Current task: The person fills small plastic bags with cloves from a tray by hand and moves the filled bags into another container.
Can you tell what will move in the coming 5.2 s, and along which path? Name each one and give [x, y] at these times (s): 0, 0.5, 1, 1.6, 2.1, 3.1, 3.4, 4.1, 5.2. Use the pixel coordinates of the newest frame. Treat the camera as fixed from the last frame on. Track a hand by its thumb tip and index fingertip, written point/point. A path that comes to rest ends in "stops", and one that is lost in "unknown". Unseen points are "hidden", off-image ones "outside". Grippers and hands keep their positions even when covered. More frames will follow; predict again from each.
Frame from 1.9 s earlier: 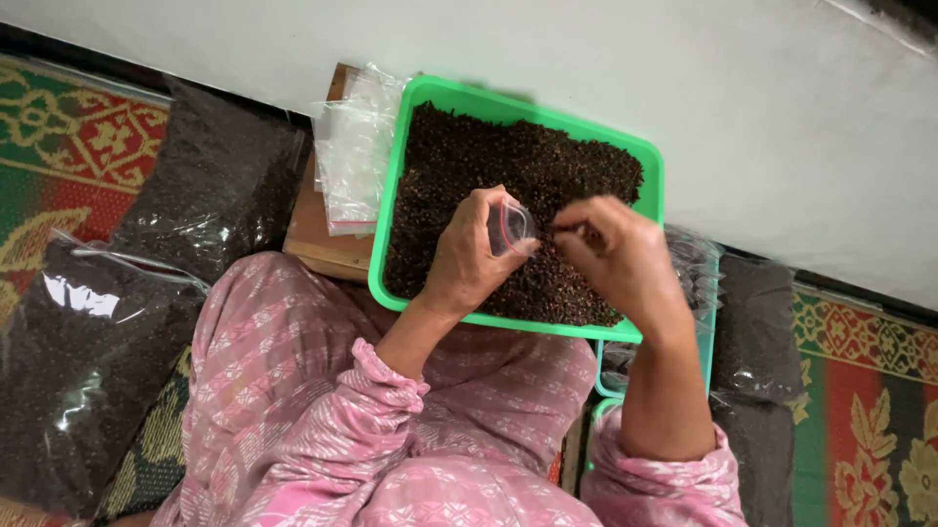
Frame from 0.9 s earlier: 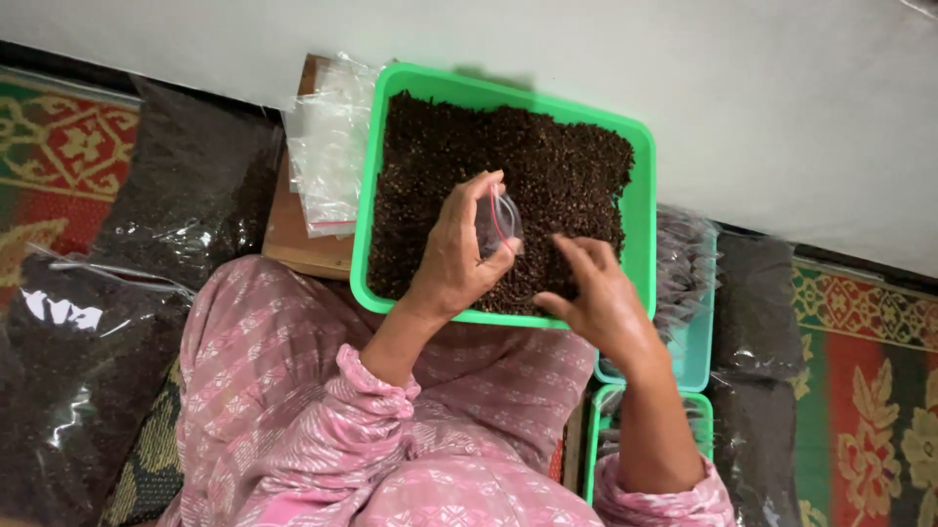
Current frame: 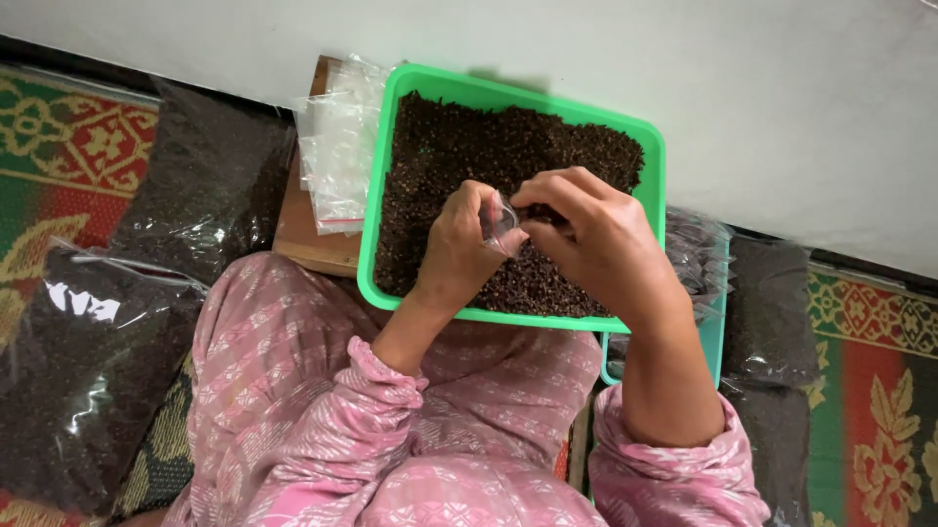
small clear zip bag: [500, 221] [500, 224] [527, 203] [507, 218] [509, 219] [514, 207] [548, 197] [495, 216] [495, 224]
left hand: [524, 228]/[493, 212] [523, 239]/[493, 206] [532, 229]/[507, 196] [518, 229]/[506, 172] [508, 229]/[512, 181] [524, 231]/[506, 168] [491, 213]/[507, 184] [518, 221]/[493, 173] [521, 223]/[490, 215]
right hand: [531, 225]/[517, 198] [497, 262]/[506, 240] [544, 223]/[553, 217] [534, 262]/[540, 206] [545, 268]/[542, 249] [535, 226]/[537, 221] [569, 206]/[568, 201] [527, 208]/[521, 179] [513, 223]/[501, 205]

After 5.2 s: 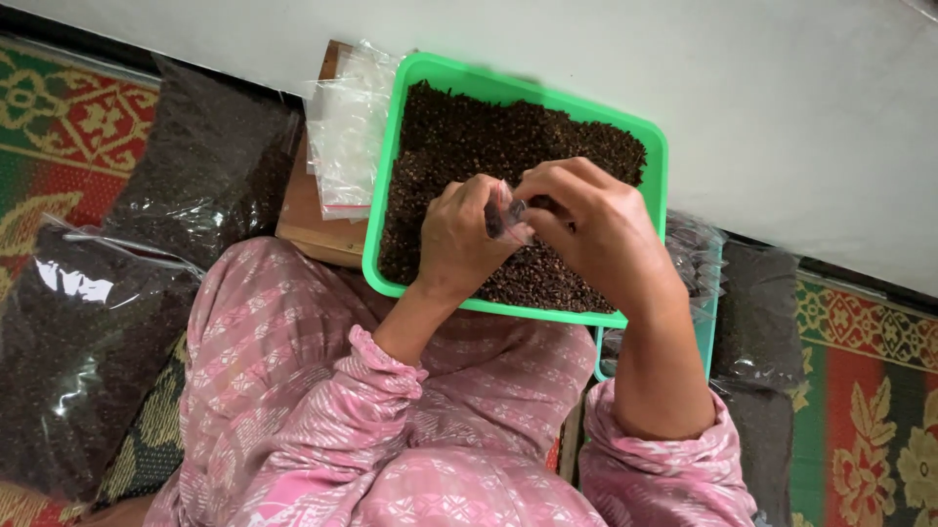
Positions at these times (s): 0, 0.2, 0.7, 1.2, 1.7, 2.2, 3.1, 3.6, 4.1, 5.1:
small clear zip bag: [504, 214] [506, 210] [521, 206] [518, 215] [518, 216] [521, 213] [542, 226] [557, 259] [750, 338] hidden
left hand: [529, 214]/[500, 204] [530, 216]/[497, 200] [546, 240]/[516, 176] [529, 227]/[517, 190] [527, 233]/[518, 181] [525, 223]/[518, 174] [553, 264]/[544, 208] [572, 273]/[567, 246] [557, 261]/[560, 240] [566, 275]/[540, 274]
right hand: [526, 211]/[516, 192] [526, 212]/[518, 186] [535, 221]/[541, 215] [549, 289]/[561, 232] [534, 255]/[533, 228] [546, 214]/[538, 182] [568, 231]/[568, 232] [584, 265]/[591, 256] [766, 350]/[763, 348] [746, 330]/[755, 315]

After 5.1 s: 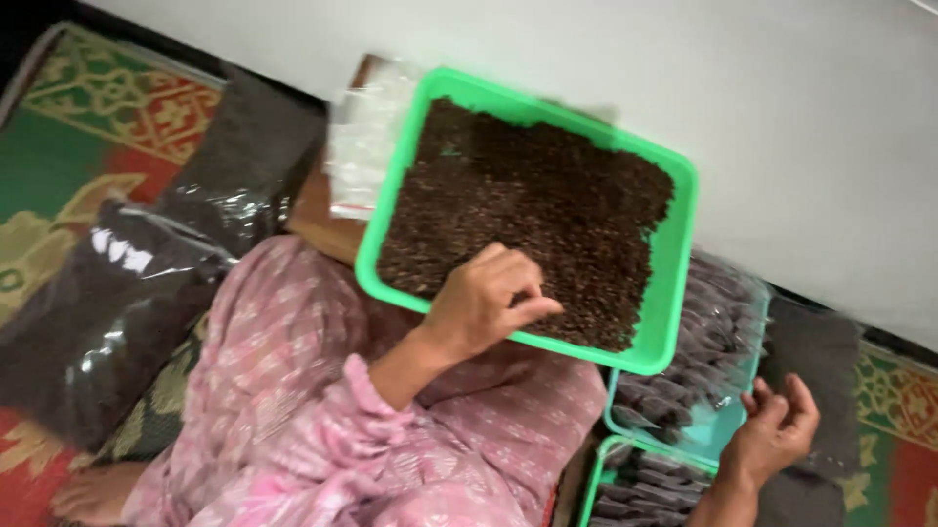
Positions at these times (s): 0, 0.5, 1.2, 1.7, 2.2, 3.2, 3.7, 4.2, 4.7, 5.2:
small clear zip bag: hidden hidden [351, 186] [390, 173] [485, 243] [528, 267] [523, 246] [503, 251] [494, 257] [502, 268]
left hand: [558, 305]/[532, 301] [351, 219]/[350, 212] [348, 221]/[334, 227] [344, 200]/[347, 193] [472, 259]/[470, 239] [492, 283]/[484, 282] [505, 266]/[497, 210] [511, 269]/[490, 260] [512, 262]/[505, 252] [512, 277]/[495, 267]
right hand: [782, 399]/[794, 383] [576, 290]/[561, 282] [561, 290]/[547, 281] [565, 284]/[568, 258] [506, 255]/[511, 256] [562, 240]/[559, 246] [552, 246]/[550, 250] [567, 261]/[573, 244] [546, 273]/[559, 247] [532, 285]/[519, 261]

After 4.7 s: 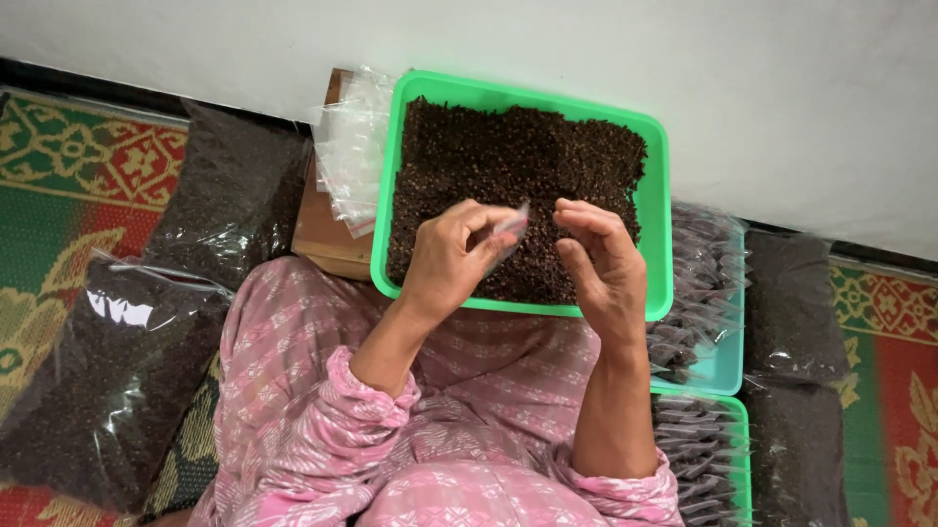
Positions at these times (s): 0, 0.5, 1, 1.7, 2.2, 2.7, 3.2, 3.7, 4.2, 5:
small clear zip bag: [506, 234] [516, 243] [540, 225] [527, 235] [527, 231] [501, 235] [456, 220] [506, 216] stops
left hand: [524, 236]/[515, 228] [525, 251]/[507, 244] [509, 234]/[506, 224] [499, 216]/[497, 203] [546, 265]/[502, 174] [521, 254]/[499, 200] [495, 232]/[446, 189] [537, 234]/[499, 197] [527, 226]/[500, 198] [522, 223]/[495, 201]
right hand: [557, 240]/[565, 214] [548, 253]/[534, 232] [562, 247]/[567, 245] [551, 255]/[551, 257] [537, 254]/[543, 248] [499, 257]/[509, 233] [484, 261]/[498, 203] [520, 279]/[526, 243] [561, 225]/[554, 195] [524, 220]/[501, 180]

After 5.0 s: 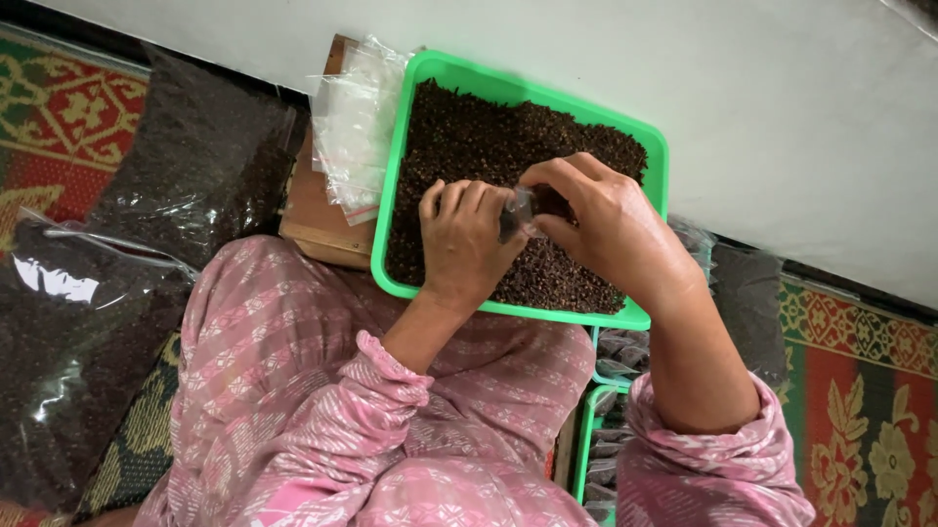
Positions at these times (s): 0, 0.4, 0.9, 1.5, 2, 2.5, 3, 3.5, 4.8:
small clear zip bag: [516, 214] [513, 209] [510, 210] [513, 213] [511, 212] [494, 218] [503, 216] stops
right hand: [541, 224]/[524, 180] [569, 245]/[563, 187] [530, 289]/[547, 220] [548, 230]/[544, 215] [545, 192]/[530, 175] [478, 254]/[485, 207] [546, 253]/[540, 237] [527, 225]/[517, 198] [548, 228]/[545, 207]

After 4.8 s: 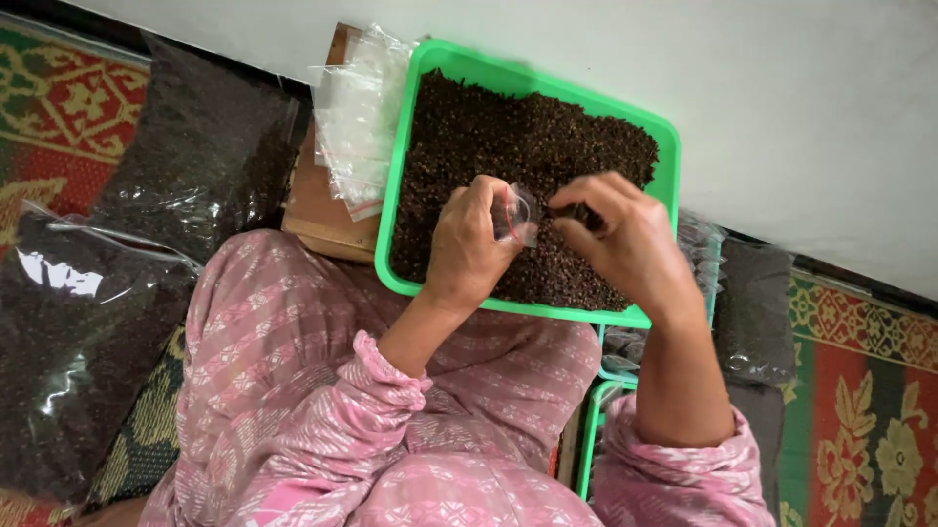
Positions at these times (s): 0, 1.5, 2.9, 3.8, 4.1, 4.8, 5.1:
small clear zip bag: [514, 217] [506, 207] [544, 218] [587, 224] [609, 250] [708, 362] [690, 348]
left hand: [534, 232]/[505, 207] [530, 227]/[500, 194] [561, 265]/[537, 194] [604, 228]/[605, 217] [615, 246]/[615, 238] [600, 285]/[609, 276] [597, 283]/[608, 274]
right hand: [556, 226]/[552, 205] [549, 217]/[543, 182] [577, 218]/[579, 216] [613, 238]/[618, 236] [649, 255]/[658, 255] [729, 363]/[723, 359] [707, 353]/[703, 348]

